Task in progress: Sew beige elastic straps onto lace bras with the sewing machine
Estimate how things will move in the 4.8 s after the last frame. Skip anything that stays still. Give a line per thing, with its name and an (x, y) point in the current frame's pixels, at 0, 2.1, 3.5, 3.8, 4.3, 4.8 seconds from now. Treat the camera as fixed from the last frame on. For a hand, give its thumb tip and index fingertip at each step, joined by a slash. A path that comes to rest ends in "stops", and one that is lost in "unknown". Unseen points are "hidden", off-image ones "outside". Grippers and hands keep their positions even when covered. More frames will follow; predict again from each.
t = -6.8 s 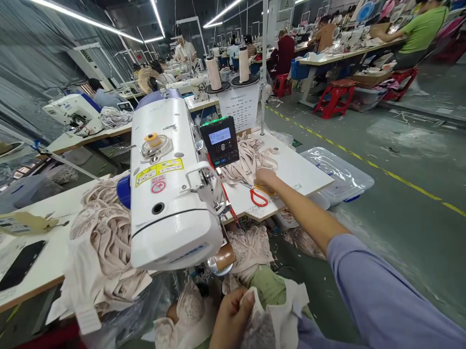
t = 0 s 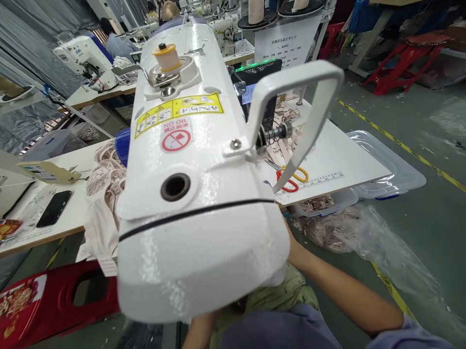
beige lace bra: hidden hidden (237, 280) (216, 271) (226, 286) (225, 277)
beige elastic strap: hidden (131, 295) (239, 272) (232, 261) (257, 257) (237, 270)
left hand: (218, 254)/(218, 238) (59, 292)/(53, 297) (236, 281)/(248, 260) (231, 274)/(237, 271) (235, 290)/(235, 281) (240, 283)/(239, 290)

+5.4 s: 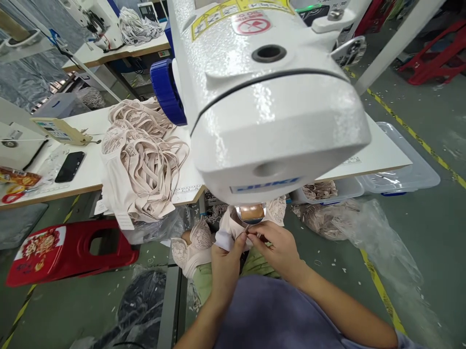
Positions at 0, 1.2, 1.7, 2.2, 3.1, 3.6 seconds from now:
beige lace bra: (233, 229) (240, 235) (244, 235) (247, 236) (253, 246) (224, 218)
beige elastic strap: (248, 231) (259, 238) (266, 238) (271, 236) (276, 229) (257, 211)
left hand: (246, 231)/(246, 226) (250, 240)/(247, 250) (258, 244)/(257, 249) (260, 241)/(255, 245) (193, 257)/(229, 223) (250, 254)/(251, 222)
right hand: (250, 233)/(247, 235) (264, 241)/(260, 242) (271, 241)/(273, 240) (266, 244)/(264, 243) (272, 248)/(265, 243) (262, 210)/(274, 208)

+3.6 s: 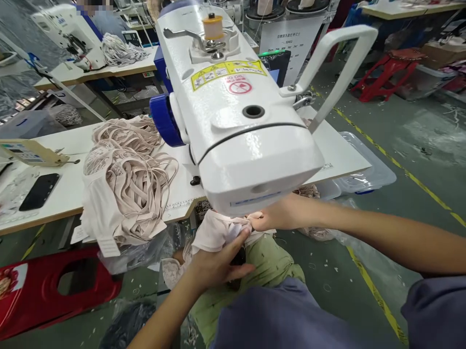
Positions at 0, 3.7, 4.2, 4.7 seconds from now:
beige lace bra: (220, 231) (245, 241) (239, 230) (238, 232)
left hand: (247, 265)/(246, 233) (248, 236)/(242, 212) (251, 235)/(244, 213) (250, 237)/(228, 215)

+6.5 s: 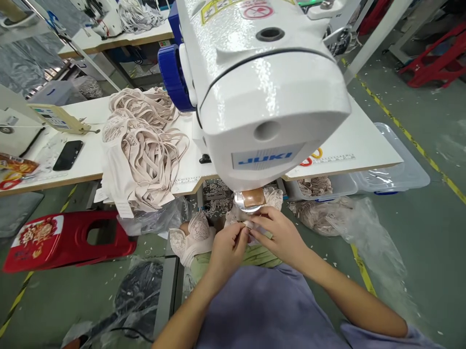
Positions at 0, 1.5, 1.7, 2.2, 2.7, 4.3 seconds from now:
beige lace bra: (244, 225) (240, 223) (241, 224) (236, 223) (233, 220) (249, 230)
beige elastic strap: (248, 225) (238, 220) (238, 222) (235, 222) (228, 222) (281, 204)
scissors with red and yellow handles: (311, 158) (274, 235) (265, 236) (268, 244) (256, 239) (314, 134)
left hand: (247, 228)/(249, 243) (241, 216)/(241, 228) (243, 222)/(242, 232) (236, 220)/(236, 233) (235, 220)/(234, 232) (260, 256)/(254, 238)
right hand: (251, 229)/(245, 220) (285, 247)/(278, 233) (275, 242)/(268, 231) (282, 254)/(272, 239) (269, 244)/(262, 233) (270, 222)/(260, 222)

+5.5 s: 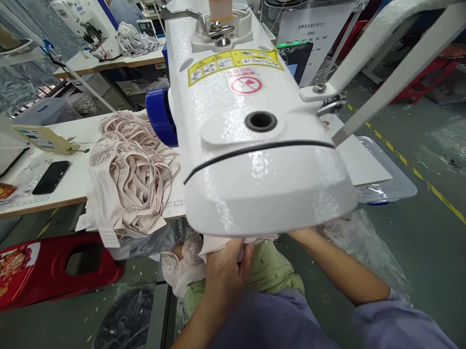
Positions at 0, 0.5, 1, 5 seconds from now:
beige lace bra: (229, 242) (218, 250) (238, 247) (289, 257)
left hand: (247, 243)/(246, 224) (248, 244)/(247, 224) (240, 246)/(234, 228) (289, 256)/(292, 242)

